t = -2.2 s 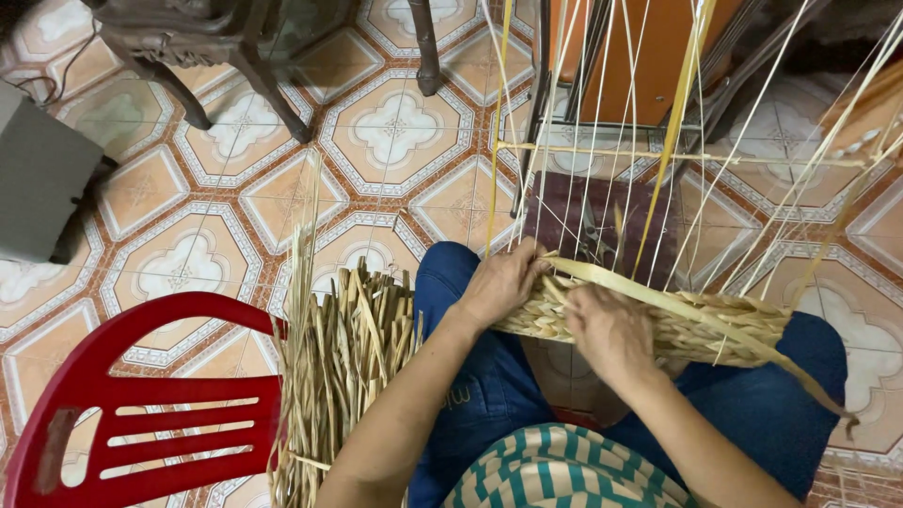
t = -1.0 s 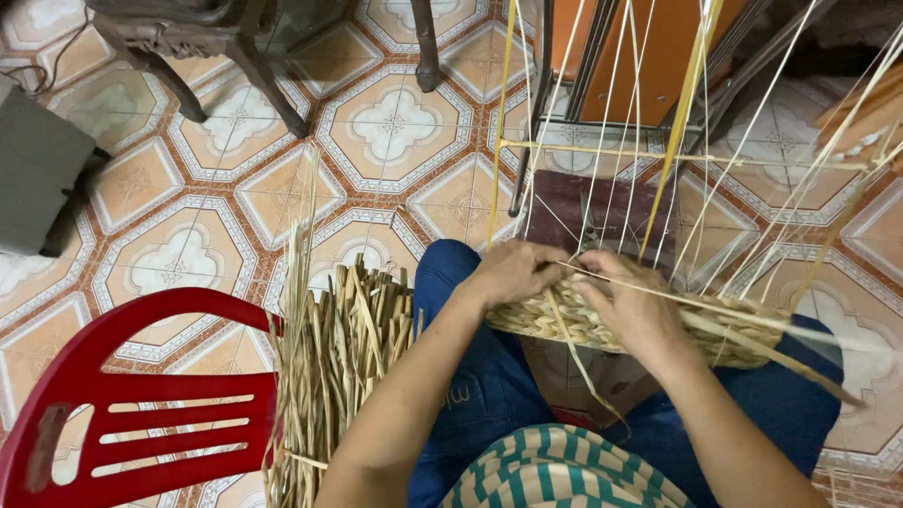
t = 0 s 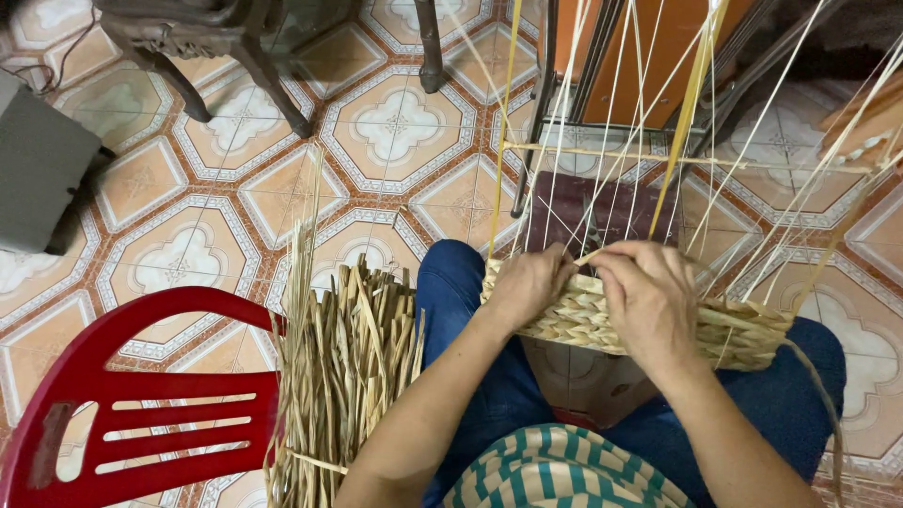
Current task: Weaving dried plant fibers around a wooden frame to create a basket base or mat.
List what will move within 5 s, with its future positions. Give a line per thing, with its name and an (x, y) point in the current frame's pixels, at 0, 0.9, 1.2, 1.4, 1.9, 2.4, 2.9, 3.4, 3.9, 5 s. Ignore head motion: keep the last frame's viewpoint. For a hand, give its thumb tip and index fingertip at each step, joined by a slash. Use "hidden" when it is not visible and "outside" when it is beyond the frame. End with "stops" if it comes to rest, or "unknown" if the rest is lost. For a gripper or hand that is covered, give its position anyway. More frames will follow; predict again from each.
long narrow dried fiber strand: hidden hidden hidden hidden hidden (540, 335) (542, 374) (493, 402) (493, 385) (691, 346)
wide pale dried fiber strand: (769, 336) (623, 325) (612, 320) (602, 317) (615, 326) (649, 403) (649, 403) (649, 403) (649, 403) (689, 358)
left hand: (576, 272)/(566, 269) (586, 268)/(586, 269) (547, 261)/(547, 242) (415, 270)/(406, 272) (348, 285)/(344, 285) (545, 337)/(545, 330) (348, 315)/(336, 317) (414, 254)/(421, 248) (520, 289)/(523, 282) (569, 280)/(569, 266)
right hand: (596, 271)/(599, 259) (625, 296)/(630, 294) (627, 295)/(646, 308) (625, 294)/(651, 310) (630, 299)/(646, 306) (596, 310)/(586, 301) (626, 292)/(615, 291) (561, 301)/(551, 295) (539, 299)/(532, 289) (865, 296)/(839, 298)

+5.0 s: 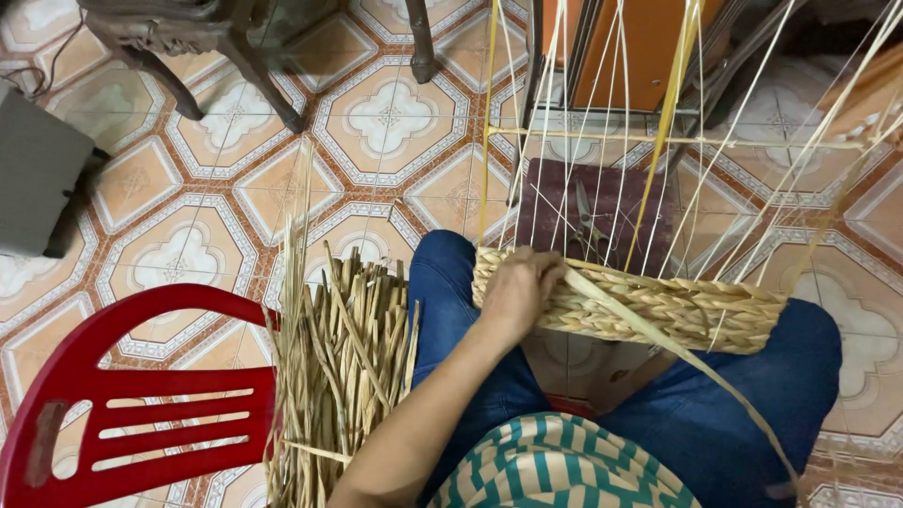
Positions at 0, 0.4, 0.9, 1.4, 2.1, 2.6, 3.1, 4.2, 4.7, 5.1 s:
long narrow dried fiber strand: (679, 337) (746, 322) (745, 325) (770, 341) (814, 389) (814, 389) (814, 389) hidden hidden (789, 370)
wide pale dried fiber strand: (677, 350) (620, 299) (592, 285) (818, 284) (715, 284) (664, 285) (741, 308) (677, 298) (656, 283) (653, 283)
tan dried fiber strand: hidden hidden hidden hidden (659, 347) (665, 370) (663, 372) (649, 275) (726, 243) (717, 248)
left hand: (562, 270)/(562, 256) (565, 265)/(561, 260) (570, 266)/(565, 260) (592, 275)/(592, 265) (595, 259)/(591, 261) (585, 251)/(587, 249) (603, 251)/(599, 254) (620, 283)/(620, 280) (607, 264)/(607, 270) (605, 271)/(613, 269)
right hand: (858, 282)/(832, 284) (600, 271)/(601, 265) (576, 274)/(587, 269) (617, 279)/(618, 268) (644, 261)/(625, 252) (666, 295)/(673, 290) (630, 318)/(638, 325) (662, 289)/(647, 274) (653, 314)/(663, 302) (652, 301)/(659, 293)

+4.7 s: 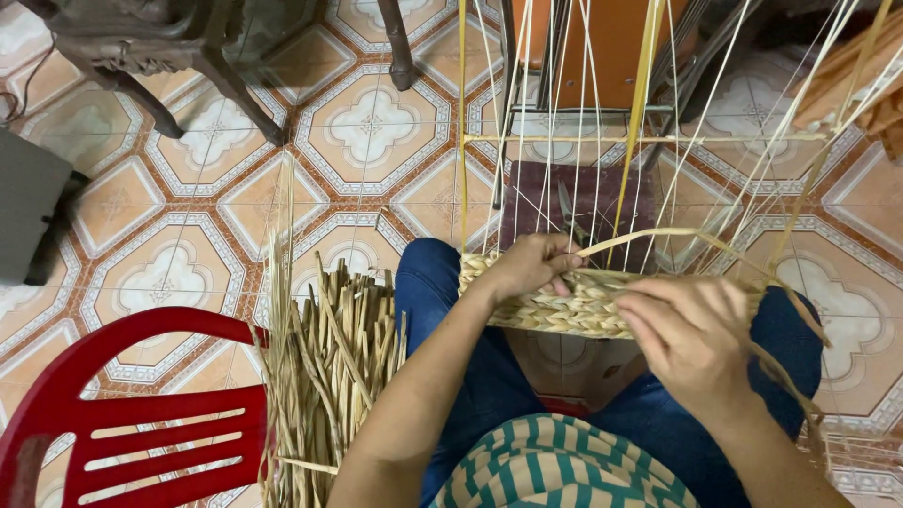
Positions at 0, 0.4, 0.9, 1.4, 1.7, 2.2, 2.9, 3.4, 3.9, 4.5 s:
long narrow dried fiber strand: hidden (753, 357) (747, 315) (702, 390) (581, 385) (604, 408) stops
wide pale dried fiber strand: (614, 279) (612, 278) (686, 320) (684, 311) (677, 314) (621, 284) (601, 283) (627, 337) (647, 347) (646, 340)
tan dried fiber strand: (691, 233) (683, 238) (670, 243) (684, 233) (677, 236) (621, 259) (690, 231) (700, 276) (661, 238) (626, 282)
right hand: (623, 308)/(631, 296) (625, 294)/(631, 286) (778, 327)/(775, 321) (707, 401)/(703, 393) (585, 388)/(581, 378) (619, 281)/(620, 249) (601, 258)/(597, 237) (630, 279)/(606, 271) (632, 289)/(643, 282) (635, 303)/(651, 299)

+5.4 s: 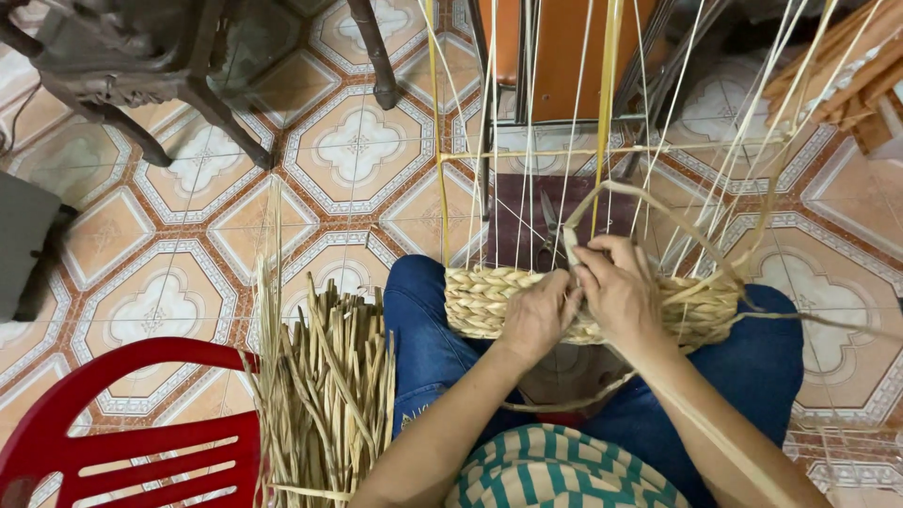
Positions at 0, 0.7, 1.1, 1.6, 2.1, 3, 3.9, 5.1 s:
wide pale dried fiber strand: (649, 198) (627, 297) (668, 299) (686, 301) (725, 298) (651, 335) (690, 376) (733, 274)
tan dried fiber strand: hidden (592, 328) (600, 320) (600, 320) (602, 321) (689, 255) (721, 286) (640, 307)
left hand: (582, 285)/(565, 287) (587, 270)/(587, 272) (531, 257)/(536, 241) (532, 279)/(538, 270) (574, 296)/(597, 285) (594, 275)/(587, 279) (609, 275)/(616, 273) (607, 271)/(605, 274)
right hand: (578, 274)/(582, 253) (620, 272)/(621, 262) (717, 302)/(709, 285) (802, 311)/(778, 304) (601, 342)/(598, 333) (662, 246)/(657, 242) (722, 304)/(730, 294) (682, 255)/(671, 246)

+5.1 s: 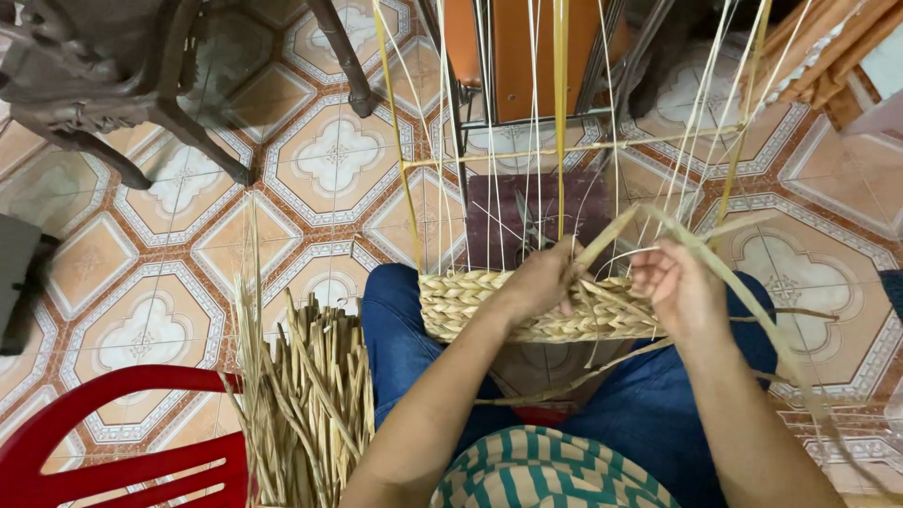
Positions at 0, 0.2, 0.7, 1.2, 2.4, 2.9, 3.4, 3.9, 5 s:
long narrow dried fiber strand: (600, 368) (600, 368) (600, 368) (600, 368) (600, 368) (600, 368) (578, 384) (606, 366) (754, 282)
wide pale dried fiber strand: (713, 261) (753, 282) (670, 283) (727, 290) (644, 308) (646, 298) (646, 298) (646, 298) (648, 291)
tan dried fiber strand: (621, 299) (633, 302) (658, 315) (756, 321) (774, 329) (706, 302) (706, 302) (706, 302) hidden
left hand: (588, 264)/(587, 268) (592, 269)/(591, 265) (596, 258)/(599, 250) (604, 266)/(608, 260) (634, 270)/(634, 270) (563, 256)/(572, 243) (543, 404)/(532, 379) (551, 366)/(554, 359) (623, 260)/(615, 249)
right hand: (663, 244)/(651, 235) (677, 258)/(654, 239) (673, 290)/(683, 290) (618, 296)/(619, 285) (642, 286)/(654, 276) (586, 370)/(585, 347) (596, 387)/(590, 370) (644, 373)/(637, 360) (653, 268)/(649, 258)

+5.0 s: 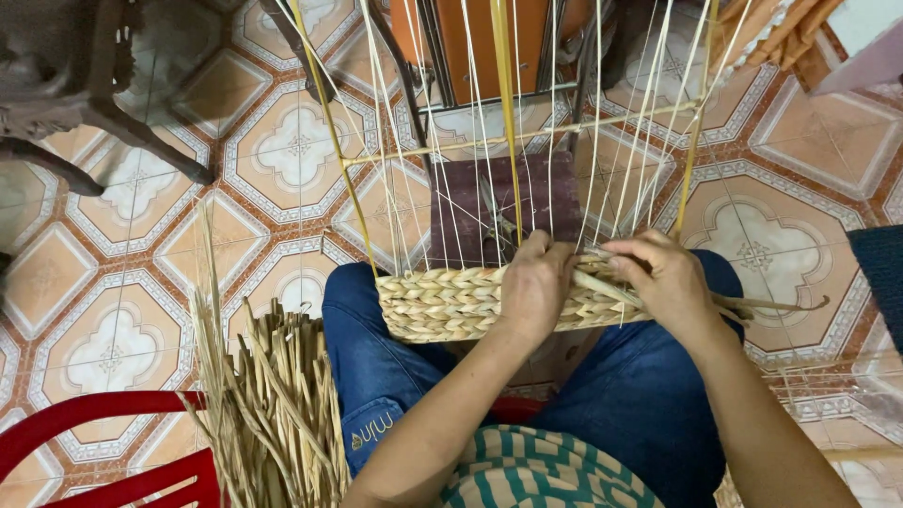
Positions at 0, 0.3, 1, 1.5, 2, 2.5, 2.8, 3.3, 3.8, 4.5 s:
left hand: (578, 260)/(570, 249) (570, 266)/(567, 269) (574, 254)/(580, 253) (581, 265)/(573, 262) (579, 264)/(582, 262) (593, 255)/(596, 257) (587, 248)/(580, 238) (617, 266)/(609, 272) (596, 267)/(594, 263) (615, 261)/(624, 248)
right hand: (610, 265)/(606, 255) (599, 267)/(595, 250) (612, 312)/(622, 299) (610, 260)/(606, 245) (679, 243)/(650, 240) (659, 278)/(669, 281) (620, 304)/(642, 270) (618, 271)/(626, 261) (623, 225)/(617, 215) (634, 269)/(639, 243)

